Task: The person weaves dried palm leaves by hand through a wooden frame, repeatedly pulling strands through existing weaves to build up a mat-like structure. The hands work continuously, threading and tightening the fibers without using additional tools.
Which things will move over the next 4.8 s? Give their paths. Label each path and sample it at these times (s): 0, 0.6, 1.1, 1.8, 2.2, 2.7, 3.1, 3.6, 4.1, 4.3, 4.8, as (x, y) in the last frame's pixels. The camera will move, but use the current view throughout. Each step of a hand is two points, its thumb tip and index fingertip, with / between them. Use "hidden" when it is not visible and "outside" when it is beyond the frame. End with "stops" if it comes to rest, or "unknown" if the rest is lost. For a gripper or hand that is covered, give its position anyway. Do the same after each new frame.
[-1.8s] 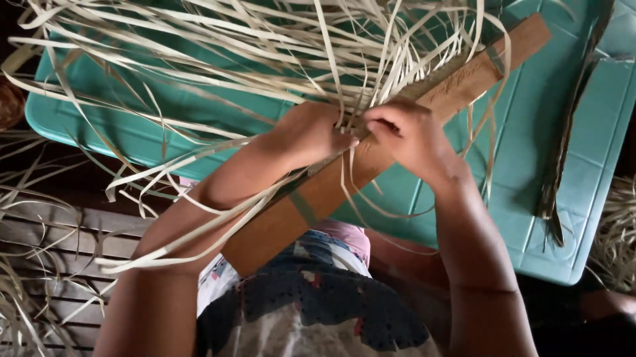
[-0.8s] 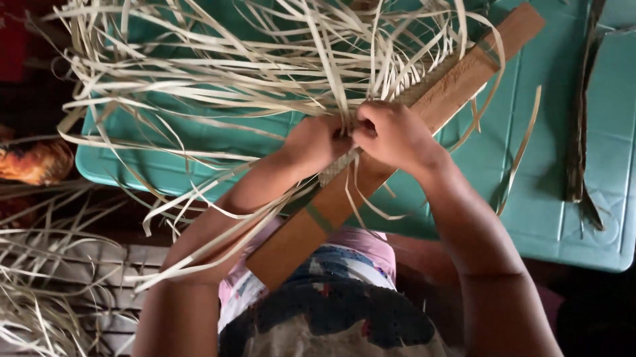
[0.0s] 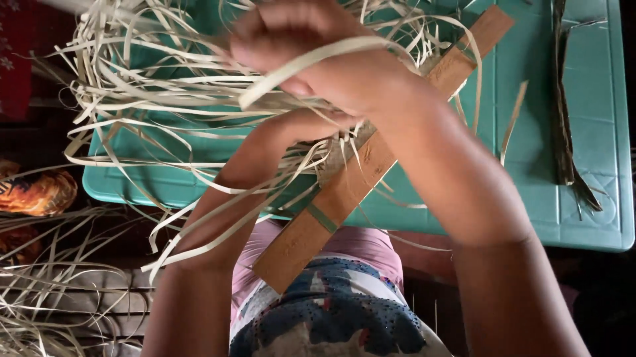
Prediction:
palm leaf weaving with loose strands: (343, 134) (349, 94) (344, 104) (341, 102) (336, 98) (335, 107) (339, 105) (344, 97) stops
left hand: (360, 126)/(338, 135) (311, 129)/(309, 136) (286, 147)/(304, 138) (272, 124)/(286, 129) (267, 132)/(286, 121) (251, 125)/(259, 125) (222, 138)/(235, 121) (236, 233)/(221, 227) (219, 75)/(227, 31) (318, 123)/(322, 120) (319, 138)/(317, 142)
right hand: (238, 48)/(257, 80) (348, 142)/(349, 111) (363, 17)/(359, 30) (373, 165)/(347, 146) (322, 143)/(308, 131) (325, 20)/(325, 38) (372, 66)/(381, 78) (332, 148)/(322, 140) (352, 154)/(330, 151) (352, 150)/(334, 148) (349, 129)/(346, 121)

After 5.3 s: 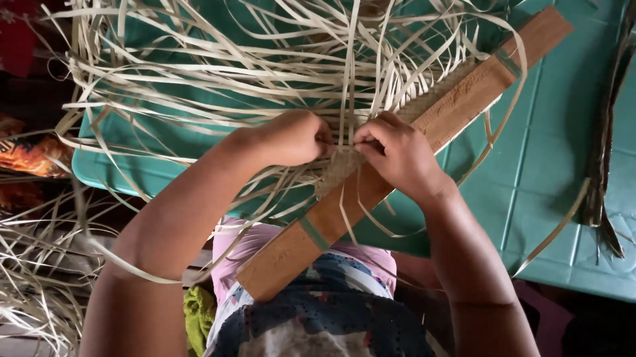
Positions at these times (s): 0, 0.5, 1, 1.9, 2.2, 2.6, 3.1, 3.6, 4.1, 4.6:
palm leaf weaving with loose strands: (358, 104) (356, 106) (357, 106) (354, 107) (344, 112) (352, 111) (348, 108) (351, 106) stops
left hand: (336, 152)/(329, 151) (337, 144)/(338, 146) (331, 144)/(331, 148) (333, 142)/(335, 148) (331, 141)/(317, 156) (331, 145)/(327, 154) (331, 147)/(331, 153) (336, 143)/(338, 145) (331, 146)/(331, 149) (333, 143)/(332, 150)
right hand: (358, 145)/(358, 138) (356, 138)/(355, 135) (340, 165)/(343, 142) (347, 138)/(343, 131) (338, 117)/(338, 116) (406, 27)/(409, 58) (355, 136)/(353, 133) (335, 145)/(358, 142) (332, 143)/(356, 144) (338, 137)/(354, 136)

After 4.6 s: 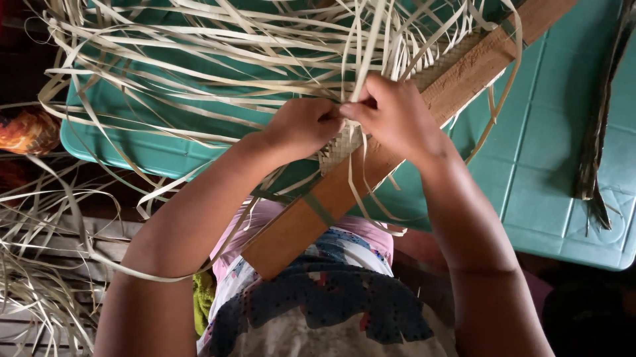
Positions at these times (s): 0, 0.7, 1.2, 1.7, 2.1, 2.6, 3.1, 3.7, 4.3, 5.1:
wooden weaving frame: (411, 131) (411, 131) (411, 131) (407, 130) (402, 131) (402, 143) (406, 140) (417, 127) stops
palm leaf weaving with loose strands: (360, 77) (360, 85) (364, 85) (362, 86) (361, 88) (364, 93) (364, 89) (366, 80) (371, 77) (372, 82)
left hand: (338, 118)/(336, 126) (346, 121)/(332, 131) (351, 118)/(335, 130) (349, 118)/(330, 132) (351, 116)/(335, 134) (357, 125)/(344, 141) (355, 122)/(345, 135) (357, 129)/(341, 137) (361, 129)/(353, 138) (362, 127)/(351, 140)
right hand: (345, 111)/(361, 110) (369, 115)/(366, 108) (362, 140)/(365, 129) (354, 150)/(359, 134) (365, 153)/(364, 148) (367, 153)/(373, 151) (376, 140)/(386, 141) (383, 88)/(386, 88) (375, 109)/(391, 111) (390, 148)/(396, 146)

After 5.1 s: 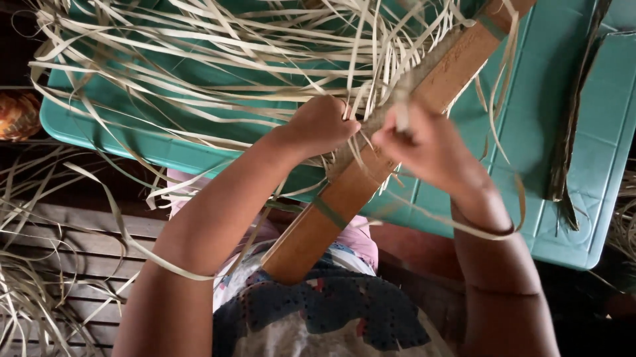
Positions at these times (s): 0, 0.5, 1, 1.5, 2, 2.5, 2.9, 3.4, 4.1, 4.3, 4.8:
left hand: (351, 124)/(340, 136) (354, 120)/(340, 134) (358, 120)/(340, 128) (353, 119)/(365, 118) (363, 126)/(346, 134) (370, 123)/(344, 128) (367, 125)/(347, 129) (361, 124)/(345, 129) (363, 123)/(338, 133) (358, 123)/(349, 131) (364, 127)/(354, 116)
right hand: (377, 141)/(383, 140) (376, 134)/(382, 130) (405, 73)/(394, 79) (362, 102)/(385, 110) (359, 171)/(368, 165) (411, 26)/(386, 62) (467, 163)/(474, 180) (377, 189)/(367, 136) (503, 85)/(503, 72) (388, 115)/(393, 122) (373, 111)/(382, 116)

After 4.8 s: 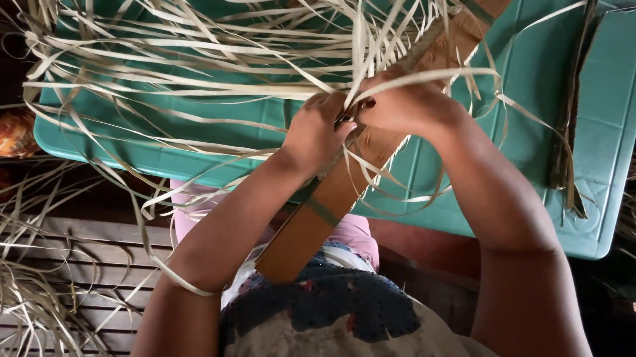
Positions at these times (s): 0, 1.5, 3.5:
palm leaf weaving with loose strands: (356, 74) (349, 79) (357, 89)
left hand: (354, 125)/(343, 115) (335, 129)/(331, 114) (171, 96)/(197, 91)
right hand: (361, 109)/(371, 113) (376, 121)/(351, 103) (413, 26)/(409, 20)

